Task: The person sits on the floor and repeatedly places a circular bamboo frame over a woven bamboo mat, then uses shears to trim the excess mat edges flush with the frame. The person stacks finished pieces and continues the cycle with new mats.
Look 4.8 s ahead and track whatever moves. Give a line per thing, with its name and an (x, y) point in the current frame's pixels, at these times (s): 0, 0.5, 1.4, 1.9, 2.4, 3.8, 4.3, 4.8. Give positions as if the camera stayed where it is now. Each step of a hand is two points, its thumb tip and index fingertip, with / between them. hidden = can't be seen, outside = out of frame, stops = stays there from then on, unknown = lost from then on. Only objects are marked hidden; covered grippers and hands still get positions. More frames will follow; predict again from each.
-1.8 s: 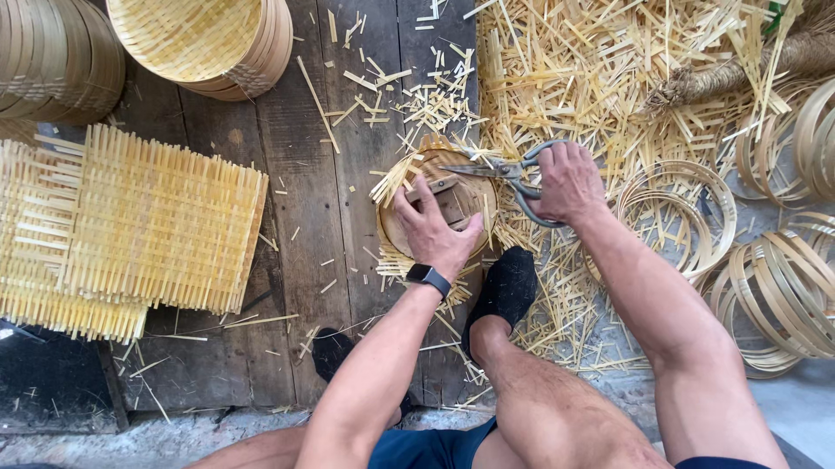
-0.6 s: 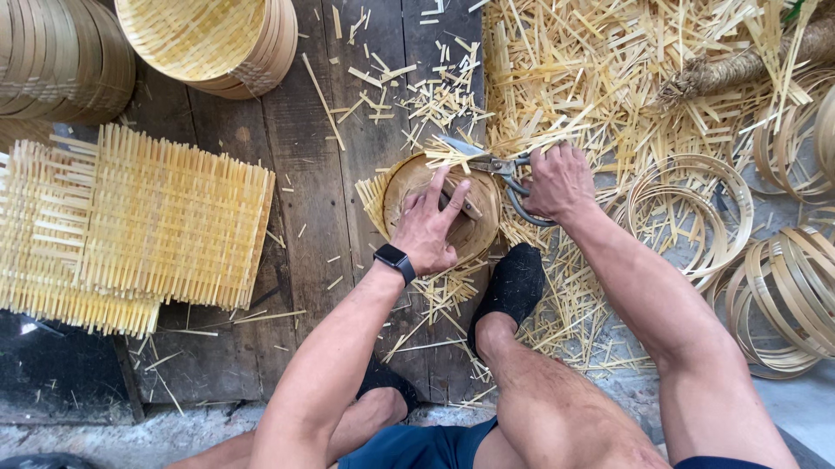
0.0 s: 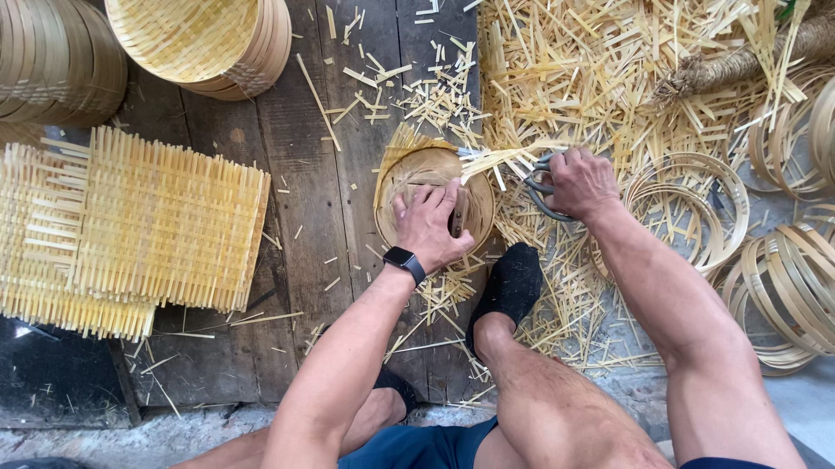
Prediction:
metal shears: (528, 171) (525, 171) (514, 184) (597, 138) stops
round wooden mold with handle: (437, 202) (434, 204) (438, 220) (441, 214) (449, 215) (440, 200) (457, 206) (548, 201)
round woven bamboo tray: (434, 199) (433, 202) (437, 219) (441, 214) (449, 216) (440, 201) (440, 199) (396, 197)
left hand: (465, 235)/(453, 179) (470, 227)/(423, 163) (438, 262)/(467, 194) (458, 184)/(438, 140) (460, 160)/(449, 156) (418, 239)/(423, 238) (411, 211)/(414, 193) (380, 181)/(352, 163)
right hand: (538, 183)/(561, 170) (526, 184)/(557, 163) (529, 198)/(550, 169) (571, 176)/(589, 178) (494, 198)/(499, 203) (480, 232)/(477, 235) (463, 230)/(496, 195) (597, 220)/(564, 182)

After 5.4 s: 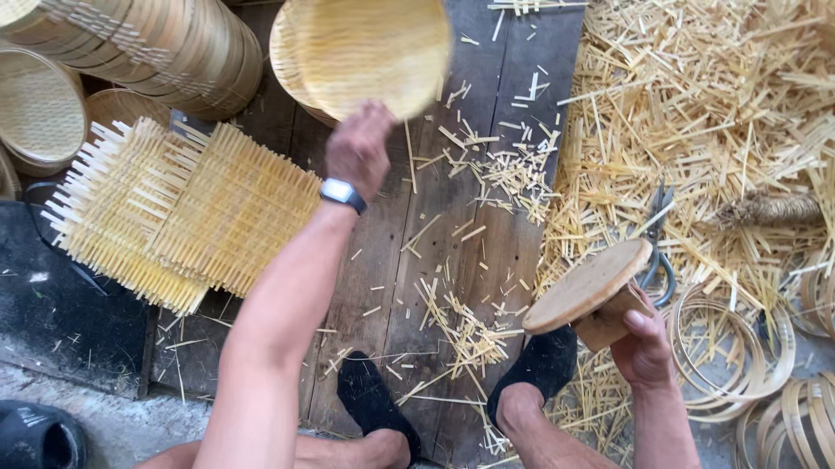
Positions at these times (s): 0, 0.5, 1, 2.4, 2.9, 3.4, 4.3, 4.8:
round wooden mold with handle: (591, 289) (583, 289) (474, 261) hidden hidden hidden hidden hidden
round woven bamboo tray: (372, 55) (329, 44) (328, 66) stops
square woven bamboo mat: (237, 211) (237, 211) (237, 211) (479, 248) (475, 238) (463, 261) stops
thin bamboo hoop: (735, 345) (735, 345) (735, 345) (735, 345) (741, 341) outside (477, 300) (470, 223)
left hand: (373, 131)/(386, 116) (344, 103)/(350, 88) (430, 231)/(429, 216) (422, 247)/(400, 224) (411, 245)/(394, 222) (349, 230)/(322, 210) (349, 231)/(358, 271) (348, 210)/(367, 237)
right hand: (632, 317)/(610, 271) (624, 315)/(604, 274) (546, 262)/(514, 255) (532, 268)/(537, 257) (668, 300)/(699, 298) (834, 376)/(818, 383) (631, 305)/(625, 371) (591, 258)/(558, 267)

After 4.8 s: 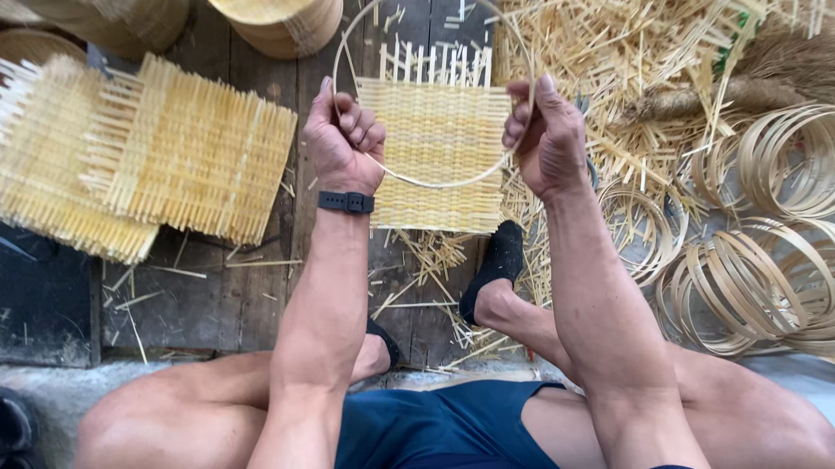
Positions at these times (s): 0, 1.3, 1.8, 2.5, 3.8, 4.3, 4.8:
square woven bamboo mat: (431, 154) (431, 154) (431, 154) (432, 136) (425, 144) (421, 165) (444, 168)
thin bamboo hoop: (434, 85) (421, 146) (419, 145) (430, 131) (431, 134) (429, 162) (452, 165)
left hand: (318, 78)/(341, 104) (367, 165)/(354, 156) (362, 161)/(355, 157) (419, 82)/(412, 79) (422, 72)/(411, 81) (413, 97)/(400, 102) (394, 137)/(389, 142)
right hand: (543, 80)/(517, 96) (478, 137)/(482, 127) (474, 137)/(480, 130) (399, 212)/(392, 161) (462, 98)/(454, 93) (443, 97)/(454, 103) (404, 117)/(424, 111)

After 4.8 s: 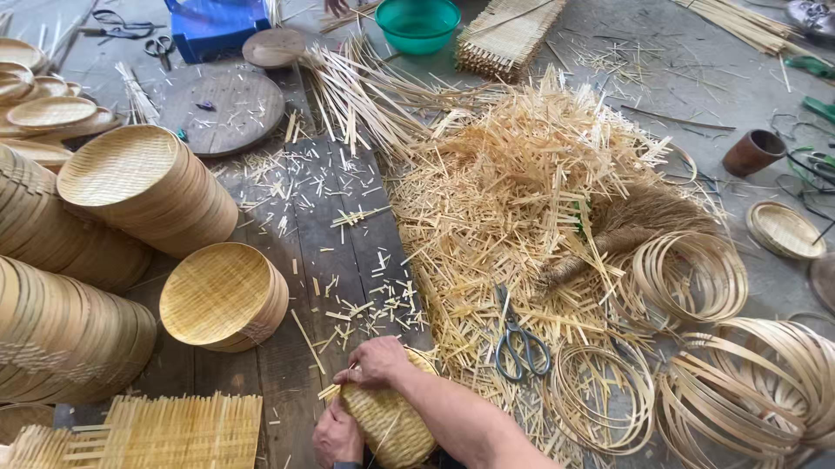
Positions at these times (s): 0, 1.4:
square woven bamboo mat: (389, 410) (381, 392)
thin bamboo hoop: (389, 410) (381, 392)
left hand: (338, 398)/(337, 403) (370, 359)/(355, 345)
right hand: (333, 387)/(353, 370) (459, 355)/(471, 346)

